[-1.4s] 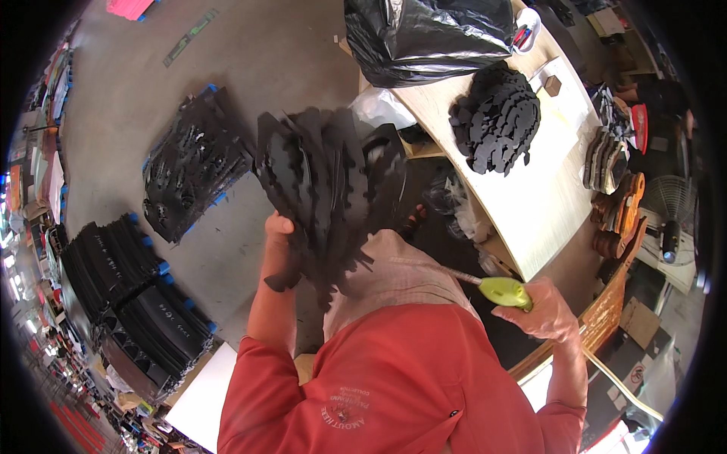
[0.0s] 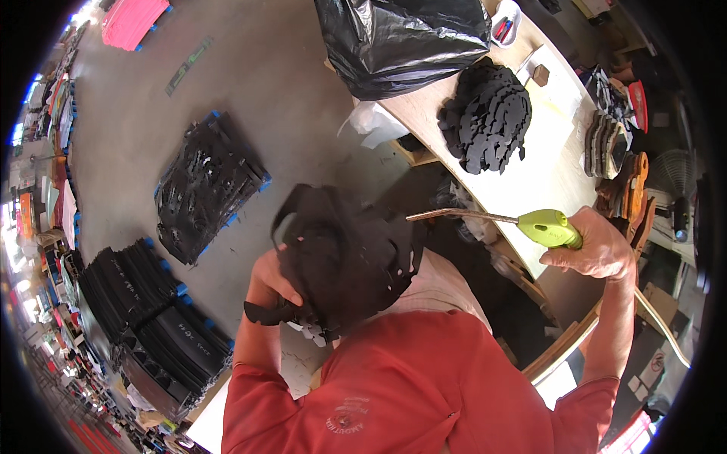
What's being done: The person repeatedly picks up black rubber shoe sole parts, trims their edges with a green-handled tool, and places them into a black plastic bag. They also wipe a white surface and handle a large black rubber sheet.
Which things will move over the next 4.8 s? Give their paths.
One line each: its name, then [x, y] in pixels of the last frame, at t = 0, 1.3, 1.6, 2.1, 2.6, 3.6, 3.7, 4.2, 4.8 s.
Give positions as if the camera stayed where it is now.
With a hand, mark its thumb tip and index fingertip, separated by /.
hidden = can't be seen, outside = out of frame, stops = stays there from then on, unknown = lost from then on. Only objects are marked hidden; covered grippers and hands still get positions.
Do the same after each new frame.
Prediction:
bundle of black rubber cut-outs: [341, 263] [386, 318] [367, 307] [356, 287] [325, 231] [303, 181] [307, 190] [356, 257] [386, 283]
green-handled air blow gun: [548, 228] [533, 272] [529, 267] [530, 279] [511, 293] [509, 298] [513, 295] [524, 276] [545, 251]
left hand: [296, 310]/[317, 259] [341, 358]/[380, 319] [331, 342]/[358, 301] [316, 318]/[346, 282] [283, 257]/[313, 220] [267, 204]/[310, 162] [282, 221]/[311, 176] [334, 293]/[357, 250] [357, 321]/[386, 278]
right hand: [545, 264]/[546, 246] [537, 297]/[546, 286] [530, 293]/[542, 292] [522, 308]/[532, 309] [499, 314]/[498, 298] [500, 313]/[497, 297] [501, 312]/[497, 297] [522, 301]/[518, 280] [543, 289]/[540, 262]

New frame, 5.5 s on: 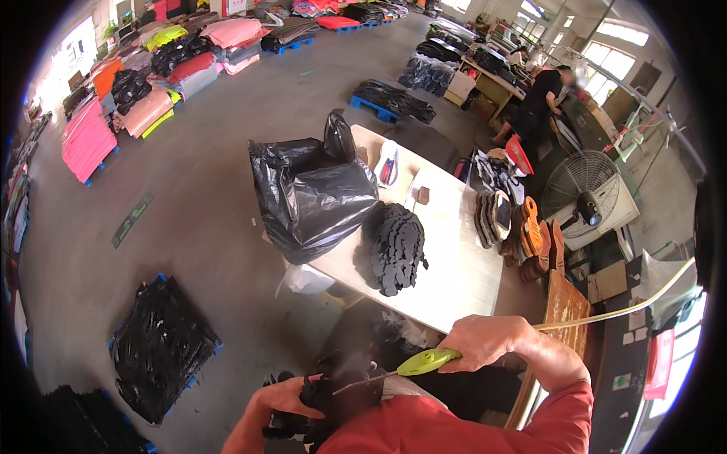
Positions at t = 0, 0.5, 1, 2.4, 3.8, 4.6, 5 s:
bundle of black rubber cut-outs: [329, 397] [325, 387] [303, 383] [276, 321] [322, 310] [357, 234] [344, 233]
green-handled air blow gun: [427, 362] [423, 367] [421, 360] [458, 367] [532, 300] stops
left hand: [322, 417]/[334, 389] [313, 411]/[323, 380] [288, 395]/[300, 373] [242, 343]/[281, 310] [321, 338]/[308, 290] [361, 263]/[335, 207] [344, 251]/[339, 203]
right hand: [442, 372]/[445, 364] [439, 377]/[445, 369] [435, 372]/[443, 366] [443, 371]/[431, 362] [360, 319]/[335, 294] [378, 247]/[353, 228] [358, 248]/[353, 236]

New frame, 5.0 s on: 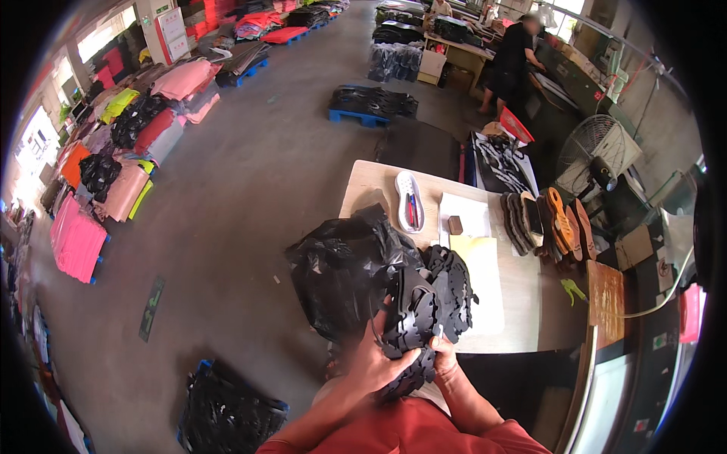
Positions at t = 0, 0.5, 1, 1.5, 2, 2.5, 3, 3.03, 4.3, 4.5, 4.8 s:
bundle of black rubber cut-outs: [409, 327] [408, 321] [421, 332] [415, 336] [394, 352] [397, 355] [412, 356] [410, 356] [389, 306] [386, 308] [382, 309]
black plastic bag: [346, 270] [346, 270] [346, 270] [346, 270] [354, 268] [349, 270] [351, 273] [352, 270] [349, 287] [363, 268] [359, 273]
left hand: [416, 347]/[396, 302] [416, 344]/[403, 292] [439, 341]/[406, 288] [362, 289]/[359, 274] [319, 309]/[310, 292] [359, 287]/[358, 295] [375, 311]/[377, 301] [369, 301]/[373, 291] [320, 333]/[321, 329] [331, 296]/[334, 274] [349, 255]/[343, 252]
right hand: [430, 341]/[413, 318] [415, 340]/[401, 325] [425, 343]/[414, 323] [437, 347]/[421, 333] [420, 354]/[398, 344] [426, 356]/[398, 340] [443, 365]/[414, 343] [441, 366]/[412, 343] [420, 294]/[402, 292] [412, 300]/[398, 297] [408, 303]/[395, 304]

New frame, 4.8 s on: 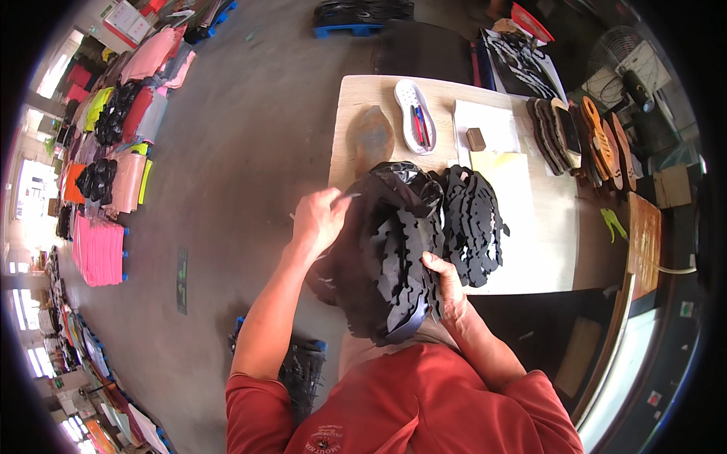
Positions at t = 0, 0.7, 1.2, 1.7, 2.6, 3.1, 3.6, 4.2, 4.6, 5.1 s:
bundle of black rubber cut-outs: [392, 263] [391, 268] [371, 239] [359, 246] hidden hidden hidden hidden hidden hidden
black plastic bag: [363, 216] [390, 209] [375, 223] [361, 242] [363, 241] [365, 238] [336, 230] [357, 241] [375, 245] [380, 240]
left hand: [343, 200]/[336, 197] [330, 236]/[329, 226] [336, 290]/[334, 283] [289, 305]/[288, 279] [279, 285]/[274, 280] [277, 289]/[273, 283] [255, 303]/[251, 307] [281, 290]/[278, 275] [345, 346]/[360, 339] [452, 227]/[447, 206]
right hand: [421, 255]/[408, 253] [428, 237]/[413, 228] [422, 194]/[406, 189] [412, 208]/[403, 199] [446, 253]/[461, 234] [478, 152]/[469, 150] [487, 86]/[474, 92] [444, 142]/[436, 136] [462, 179]/[445, 168] [486, 215]/[502, 185]

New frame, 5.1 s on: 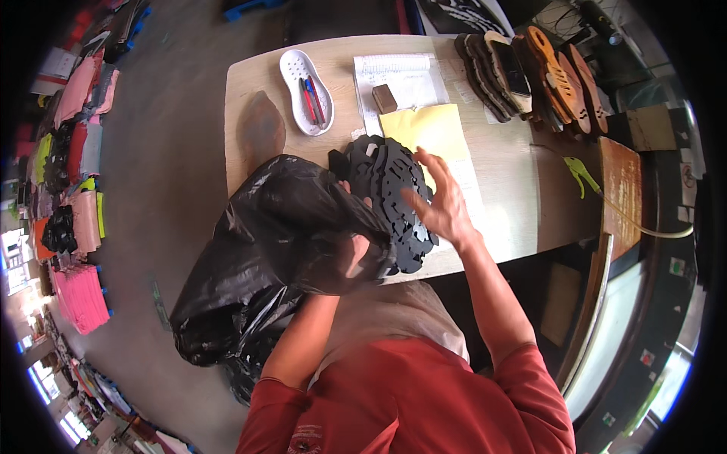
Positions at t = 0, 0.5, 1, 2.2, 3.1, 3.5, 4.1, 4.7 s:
bundle of black rubber cut-outs: [392, 199] [385, 202] [384, 201] [391, 204] [398, 204] [430, 187] [436, 234] [442, 293]
left hand: [364, 214]/[354, 190] [369, 196]/[329, 192] [366, 193]/[326, 186] [377, 203]/[353, 197] [359, 215]/[375, 206] [410, 179]/[393, 151] [422, 249]/[418, 205] [401, 292]/[423, 258]
right hand: [399, 198]/[417, 155] [382, 182]/[404, 168] [379, 188]/[396, 167] [384, 214]/[388, 178] [395, 217]/[392, 165] [438, 185]/[423, 160] [445, 219]/[440, 180] [493, 286]/[477, 223]

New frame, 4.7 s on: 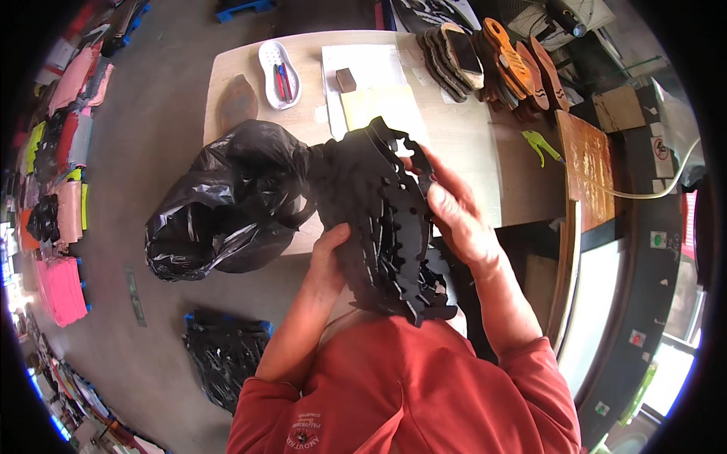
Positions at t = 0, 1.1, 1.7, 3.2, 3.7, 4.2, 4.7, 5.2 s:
bundle of black rubber cut-outs: [381, 216] [382, 211] [314, 297] [388, 367] [385, 365] [383, 362] [311, 365] [296, 349]
green-handled air blow gun: [540, 145] [530, 146] [508, 259] [454, 286] [455, 273] [456, 279] [457, 302] [460, 283]
left hand: [345, 226]/[370, 203] [347, 250]/[359, 207] [298, 333]/[302, 289] [381, 390]/[376, 345] [382, 382]/[380, 338] [379, 379]/[377, 339] [304, 372]/[317, 348] [271, 360]/[270, 329]
right hand: [424, 190]/[412, 151] [529, 164]/[537, 150] [508, 262]/[515, 249] [474, 281]/[455, 265] [477, 279]/[457, 264] [474, 282]/[466, 270] [471, 306]/[459, 294] [471, 293]/[464, 279]

